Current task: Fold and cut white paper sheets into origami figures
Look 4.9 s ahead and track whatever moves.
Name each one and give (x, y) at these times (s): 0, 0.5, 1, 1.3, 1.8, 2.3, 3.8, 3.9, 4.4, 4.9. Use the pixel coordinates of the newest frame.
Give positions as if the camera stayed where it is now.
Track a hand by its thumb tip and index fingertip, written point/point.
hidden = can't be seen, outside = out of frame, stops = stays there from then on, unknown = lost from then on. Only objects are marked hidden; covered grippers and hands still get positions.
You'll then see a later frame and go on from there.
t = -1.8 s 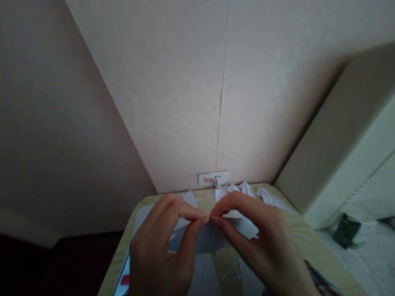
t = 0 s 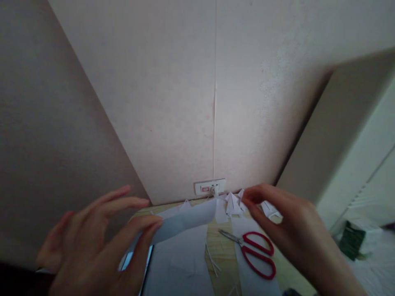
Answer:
white paper sheet: (175, 224) (192, 233) (178, 259) (200, 242) (217, 223) (219, 189) (173, 203) (172, 203) (197, 210) (184, 198)
left hand: (144, 227)/(156, 222) (166, 224)/(174, 225) (192, 233)/(199, 238) (178, 234)/(182, 235) (147, 224)/(151, 227) (130, 218)/(130, 220) (140, 209)/(159, 205) (146, 210)/(160, 208) (177, 227)/(183, 237) (126, 220)/(125, 235)
right hand: (247, 203)/(242, 208) (225, 210)/(224, 221) (216, 230)/(216, 243) (238, 211)/(239, 223) (272, 200)/(272, 206) (288, 182)/(290, 188) (212, 210)/(213, 218) (211, 211)/(210, 211) (186, 261)/(199, 186) (226, 201)/(223, 216)

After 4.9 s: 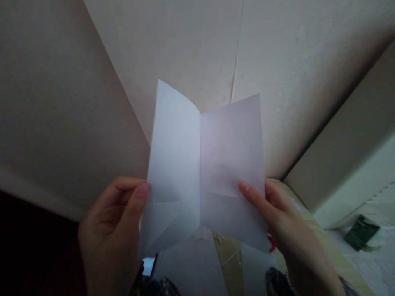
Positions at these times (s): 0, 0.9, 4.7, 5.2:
white paper sheet: (201, 173) (213, 161) hidden (185, 135)
red-handled scissors: (271, 243) (271, 243) (225, 225) (225, 225)
left hand: (152, 184)/(151, 195) (161, 181)/(156, 170) unknown
right hand: (239, 179)/(235, 192) (260, 175)/(252, 177) (224, 233)/(220, 243) (224, 234)/(223, 243)

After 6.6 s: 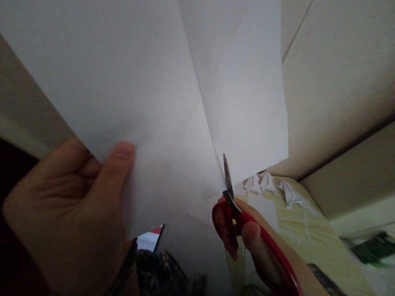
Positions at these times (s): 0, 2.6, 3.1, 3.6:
white paper sheet: (197, 85) (199, 92) (204, 102) (205, 102)
left hand: (135, 147)/(112, 119) (135, 143)/(115, 120) (139, 148)/(123, 131) (137, 147)/(122, 132)
right hand: (252, 227)/(230, 244) (231, 239)/(224, 235) unknown

